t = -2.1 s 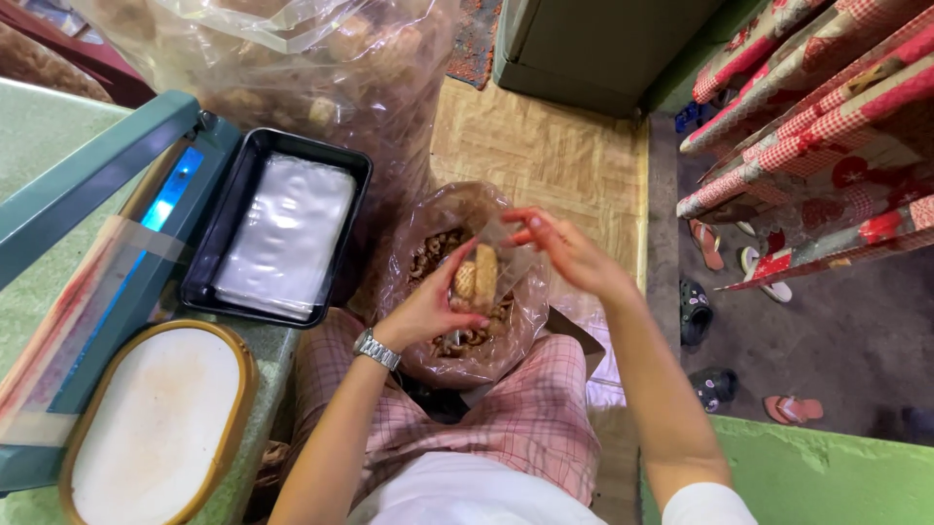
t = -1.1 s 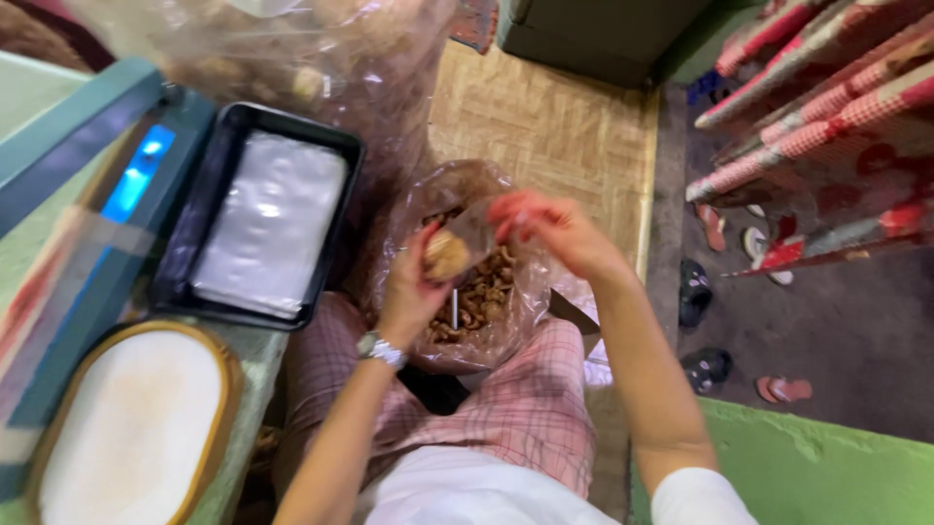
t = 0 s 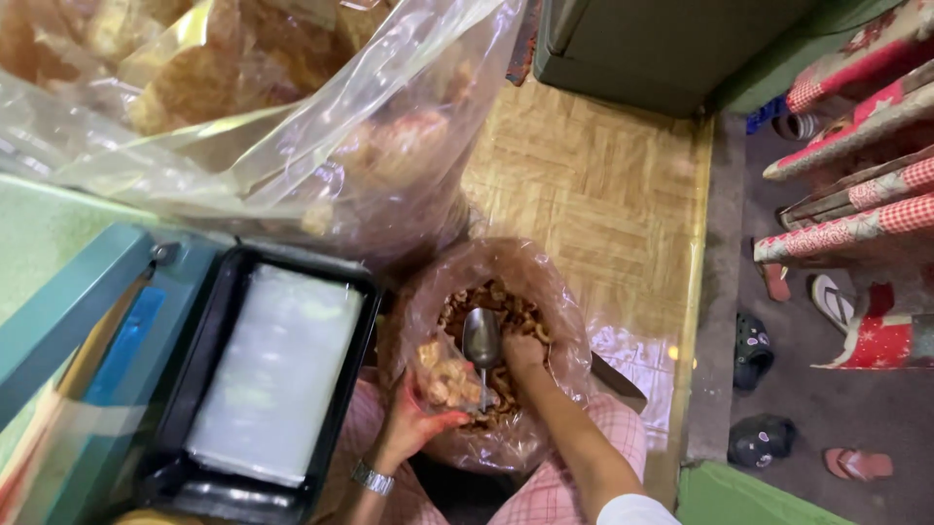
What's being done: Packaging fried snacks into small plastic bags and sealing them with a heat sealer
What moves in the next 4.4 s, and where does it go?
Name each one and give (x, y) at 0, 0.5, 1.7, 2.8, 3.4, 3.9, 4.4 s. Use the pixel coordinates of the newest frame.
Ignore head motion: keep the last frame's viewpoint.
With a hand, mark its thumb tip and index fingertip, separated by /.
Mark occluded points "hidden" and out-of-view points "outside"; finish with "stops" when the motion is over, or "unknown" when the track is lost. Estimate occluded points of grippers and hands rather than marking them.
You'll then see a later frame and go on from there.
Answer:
small clear bag of fried snacks: (442, 373) (428, 353) (409, 382) (443, 366) (449, 397) (304, 467) outside
left hand: (465, 421)/(443, 362) (456, 392)/(431, 343) (433, 406)/(408, 388) (474, 438)/(438, 368) outside/(422, 405) outside outside
right hand: (513, 339)/(515, 326) (517, 365)/(523, 374) (504, 330)/(505, 326) (522, 429)/(499, 353) (447, 494)/(496, 391) outside/(340, 449) outside

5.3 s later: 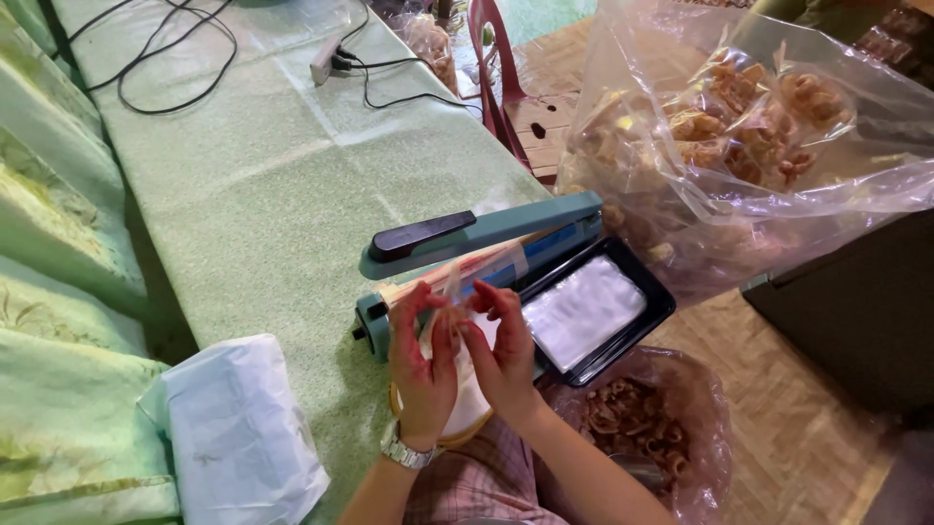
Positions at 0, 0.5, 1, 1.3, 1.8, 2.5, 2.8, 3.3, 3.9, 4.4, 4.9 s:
small clear bag of fried snacks: (454, 324) (459, 349) (462, 358) (457, 340) (464, 337) (455, 341) (455, 341) (455, 341) (455, 341) (448, 333) (451, 335)
left hand: (448, 321)/(430, 288) (449, 341)/(435, 341) (408, 305)/(388, 307) (397, 291)/(380, 289) (409, 295)/(419, 280) (404, 282)/(407, 284) (385, 285)/(399, 279) (384, 256)/(394, 278) (381, 243)/(378, 241) (388, 239)/(381, 255) (388, 237)/(384, 255)
right hand: (463, 329)/(470, 288) (481, 342)/(475, 329) (457, 288)/(462, 293) (446, 278)/(448, 276) (476, 280)/(470, 275) (375, 253)/(374, 227) (375, 248)/(378, 226) (371, 247)/(374, 227) (419, 240)/(413, 222) (442, 311)/(451, 314) (442, 315)/(452, 312)

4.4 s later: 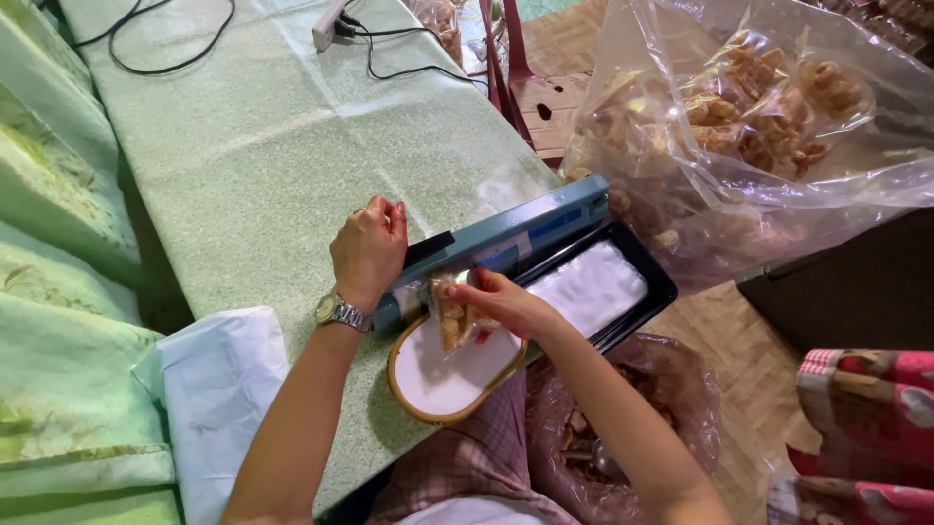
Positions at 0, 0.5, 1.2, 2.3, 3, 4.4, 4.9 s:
small clear bag of fried snacks: (455, 309) (458, 312) (496, 293) hidden hidden hidden hidden
small clear plastic snack bag: hidden hidden hidden hidden hidden (574, 406) (553, 406)
teal heat sealer: (489, 248) (492, 249) (474, 222) stops
left hand: (401, 209)/(393, 225) (401, 207)/(396, 225) (415, 316)/(385, 251) (562, 301)/(573, 267) (531, 314)/(537, 319) (564, 414)/(568, 407) (549, 426)/(550, 419)
right hand: (450, 287)/(459, 290) (450, 291)/(461, 288) (492, 337)/(512, 285) (574, 324)/(581, 302) (556, 328)/(565, 328) (584, 453)/(576, 452) (571, 461)/(562, 465)

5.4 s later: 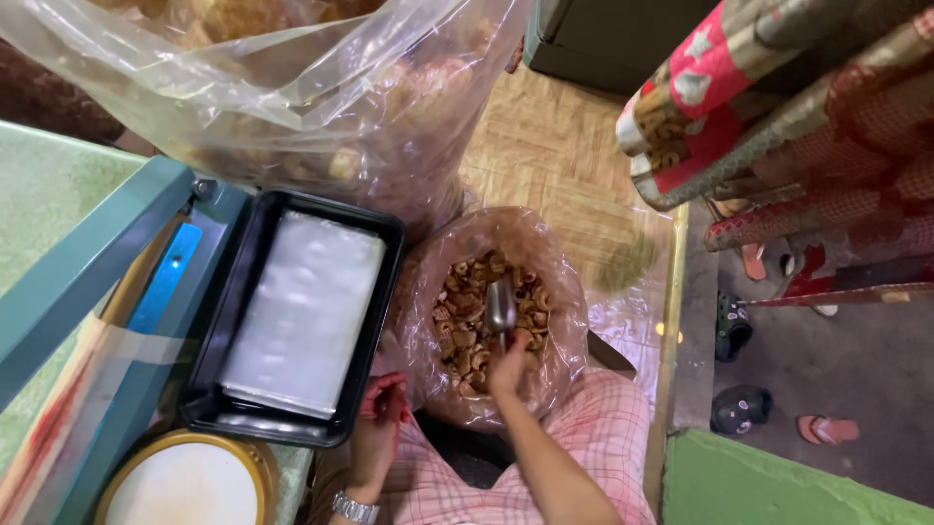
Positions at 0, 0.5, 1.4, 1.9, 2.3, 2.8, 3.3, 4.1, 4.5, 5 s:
small clear plastic snack bag: (391, 359) (397, 358) (405, 365) (394, 356) (412, 340) (478, 334) (508, 335) (510, 344) (508, 347) (464, 317)
metal scoop: (501, 308) (500, 295) (475, 324) (468, 333) (480, 330) (540, 373) (583, 397) (640, 464) (655, 484) (607, 414)
left hand: (405, 399)/(404, 376) (413, 390)/(414, 378) (412, 393)/(417, 380) (404, 392)/(402, 371) (421, 375)/(422, 358) (467, 333)/(473, 325) (495, 333)/(499, 326) (493, 333)/(494, 330) (488, 331)/(490, 326) (446, 316)/(444, 310)
right hand: (503, 347)/(511, 331) (517, 307)/(515, 324) (491, 341)/(478, 324) (479, 349)/(477, 330) (509, 356)/(510, 336) (562, 369)/(558, 345) (575, 366)/(570, 350) (590, 352)/(587, 360) (598, 344)/(600, 348) (595, 350)/(595, 342)

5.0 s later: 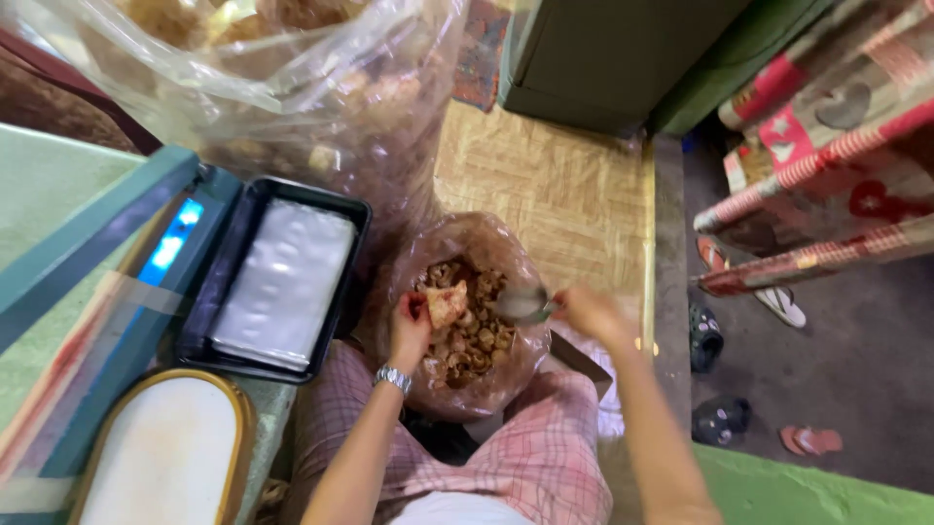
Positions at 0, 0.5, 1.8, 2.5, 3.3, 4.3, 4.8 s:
small clear plastic snack bag: (444, 305) (445, 310) (469, 307) (436, 291) (475, 309) (468, 309) (473, 330)
metal scoop: (521, 303) (437, 352) stops
left hand: (427, 304)/(425, 299) (425, 312)/(425, 307) (439, 297)/(443, 292) (484, 316)/(483, 315) (453, 348)/(435, 282) (450, 344)/(426, 281) (457, 384)/(456, 330)
right hand: (555, 322)/(557, 318) (481, 310)/(483, 290) (496, 318)/(491, 313) (482, 320)/(477, 309) (522, 305)/(509, 300) (509, 313)/(498, 312) (533, 319)/(521, 323)

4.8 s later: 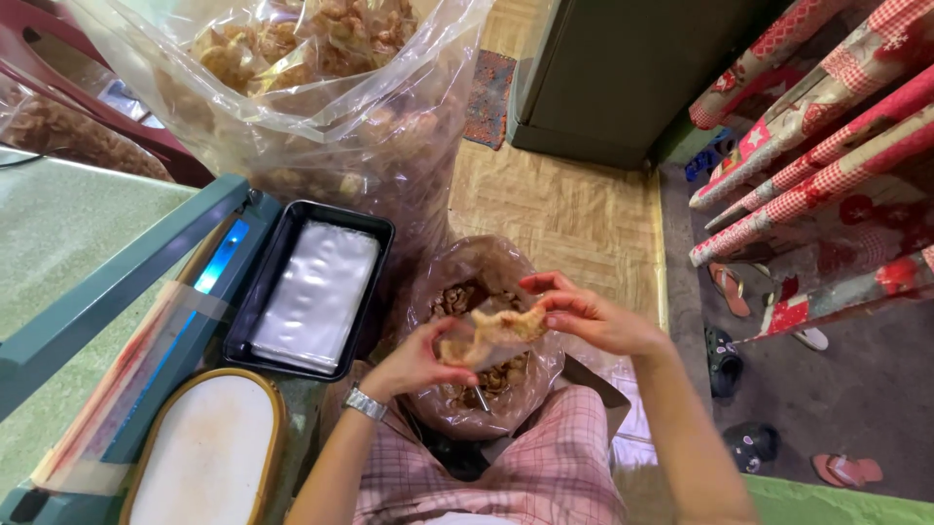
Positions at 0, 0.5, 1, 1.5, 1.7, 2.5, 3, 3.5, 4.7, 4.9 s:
small clear plastic snack bag: (490, 335) (498, 339) (496, 355) (496, 354) (490, 352) (485, 327) (457, 326) (457, 309) (477, 284) (474, 288)
left hand: (477, 388)/(474, 339) (474, 388)/(489, 347) (480, 392)/(485, 354) (486, 395)/(476, 364) (486, 390)/(470, 360) (493, 365)/(475, 331) (478, 364)/(459, 301) (464, 356)/(459, 297) (440, 314)/(431, 268) (445, 319)/(431, 267)
right hand: (546, 321)/(535, 326) (526, 313)/(519, 317) (539, 365)/(522, 356) (520, 375)/(516, 360) (509, 373)/(504, 362) (496, 346)/(497, 327) (514, 290)/(522, 268) (475, 291)/(480, 284) (500, 297)/(501, 298) (519, 290)/(514, 291)

